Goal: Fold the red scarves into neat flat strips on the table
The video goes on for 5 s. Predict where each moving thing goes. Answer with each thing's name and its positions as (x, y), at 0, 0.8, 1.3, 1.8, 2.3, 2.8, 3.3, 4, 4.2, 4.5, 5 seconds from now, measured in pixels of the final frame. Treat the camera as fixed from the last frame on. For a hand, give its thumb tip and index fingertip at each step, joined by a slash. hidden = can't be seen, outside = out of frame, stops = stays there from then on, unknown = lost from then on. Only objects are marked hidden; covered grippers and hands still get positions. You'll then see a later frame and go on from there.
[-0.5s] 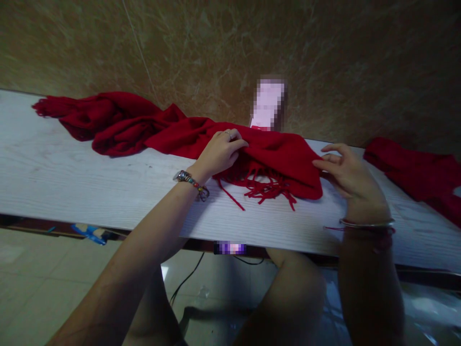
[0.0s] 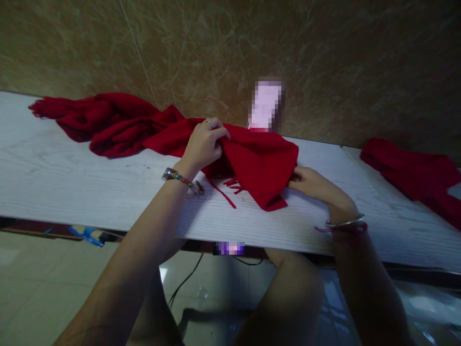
left hand: (218, 144)/(232, 143) (233, 157)/(236, 159) (248, 149)/(248, 149) (224, 139)/(229, 137) (213, 140)/(220, 139) (216, 141)/(221, 139) (214, 142)/(220, 139) (233, 151)/(237, 151) (228, 147)/(232, 146) (226, 146)/(231, 146) (236, 149)/(238, 150)
right hand: (282, 185)/(279, 182) (347, 150)/(354, 154) (291, 175)/(302, 185) (296, 164)/(290, 166) (275, 188)/(275, 189) (276, 181)/(274, 188) (360, 150)/(359, 158) (293, 176)/(285, 166) (293, 181)/(289, 173) (290, 182)/(282, 177) (342, 155)/(333, 145)

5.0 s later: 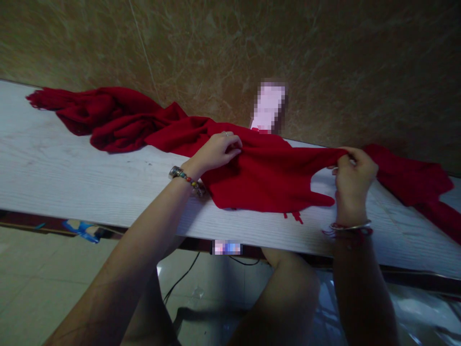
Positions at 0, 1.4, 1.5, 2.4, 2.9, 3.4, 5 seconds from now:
large red fringed scarf: (186, 136) (181, 147) (181, 149) (156, 144) (158, 143) (158, 150) (155, 139)
left hand: (238, 149)/(240, 150) (239, 177)/(234, 163) (237, 183)/(231, 169) (162, 166)/(160, 151) (156, 164)/(158, 151) (151, 164)/(151, 153) unknown
right hand: (341, 159)/(334, 149) (260, 178)/(266, 155) (260, 179)/(270, 151) (211, 176)/(211, 152) (233, 171)/(232, 155) (252, 173)/(252, 172) (257, 174)/(253, 165)

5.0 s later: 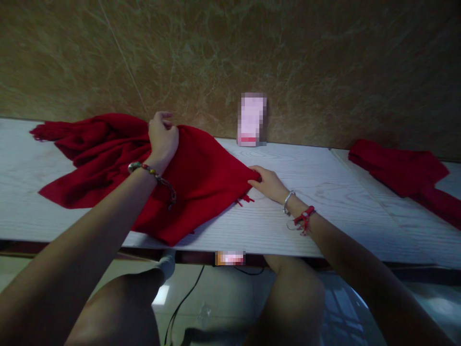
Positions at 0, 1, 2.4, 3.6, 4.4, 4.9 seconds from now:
large red fringed scarf: (144, 158) (140, 161) (127, 171) (155, 167) (158, 162) (146, 170)
right hand: (247, 181)/(243, 172) (244, 173)/(243, 172) (234, 169)/(233, 154) (444, 74)/(413, 78) (274, 171)/(271, 163) (265, 178)/(261, 169)

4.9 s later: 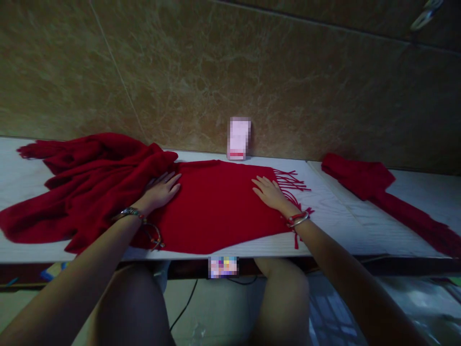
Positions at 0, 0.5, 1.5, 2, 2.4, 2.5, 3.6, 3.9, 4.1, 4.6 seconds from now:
large red fringed scarf: (144, 185) (137, 187) (165, 198) (161, 195) (159, 195) (157, 197) (162, 198) (162, 199) (164, 199) (166, 198)
left hand: (179, 183)/(180, 174) (176, 182)/(177, 174) (221, 247)/(229, 226) (206, 219)/(224, 208) (217, 222)/(225, 209) (217, 219)/(223, 208) (223, 218)/(222, 214) (217, 213)/(218, 214) (218, 210)/(217, 212) (225, 224)/(226, 227)
right hand: (254, 188)/(250, 180) (255, 186)/(253, 182) (254, 224)/(243, 218) (250, 211)/(244, 210) (243, 215)/(240, 203) (246, 215)/(239, 207) (248, 218)/(246, 215) (249, 215)/(243, 216) (259, 213)/(249, 214) (283, 213)/(272, 215)

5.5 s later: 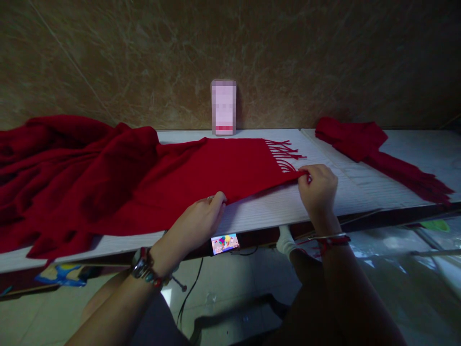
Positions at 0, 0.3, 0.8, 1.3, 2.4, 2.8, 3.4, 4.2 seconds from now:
left hand: (221, 206)/(221, 210) (225, 204)/(223, 208) (235, 207)/(232, 190) stops
right hand: (304, 176)/(294, 173) (317, 180)/(307, 179) (326, 183)/(311, 179) (321, 187)/(315, 181) (319, 191)/(312, 191) (306, 189)/(297, 187) (316, 188)/(306, 187) (294, 186)/(284, 183)

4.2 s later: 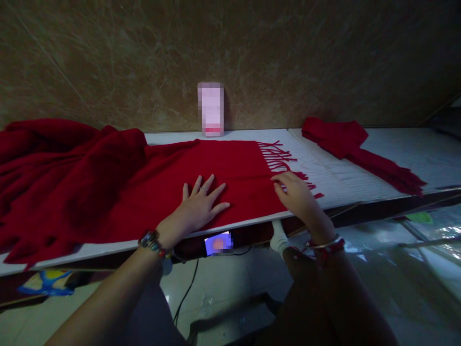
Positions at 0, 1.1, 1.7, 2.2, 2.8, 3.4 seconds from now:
left hand: (227, 200)/(224, 183) (243, 180)/(239, 164) (241, 172)/(235, 160) unknown
right hand: (279, 183)/(270, 181) (303, 175)/(300, 171) (293, 170)/(290, 167) unknown

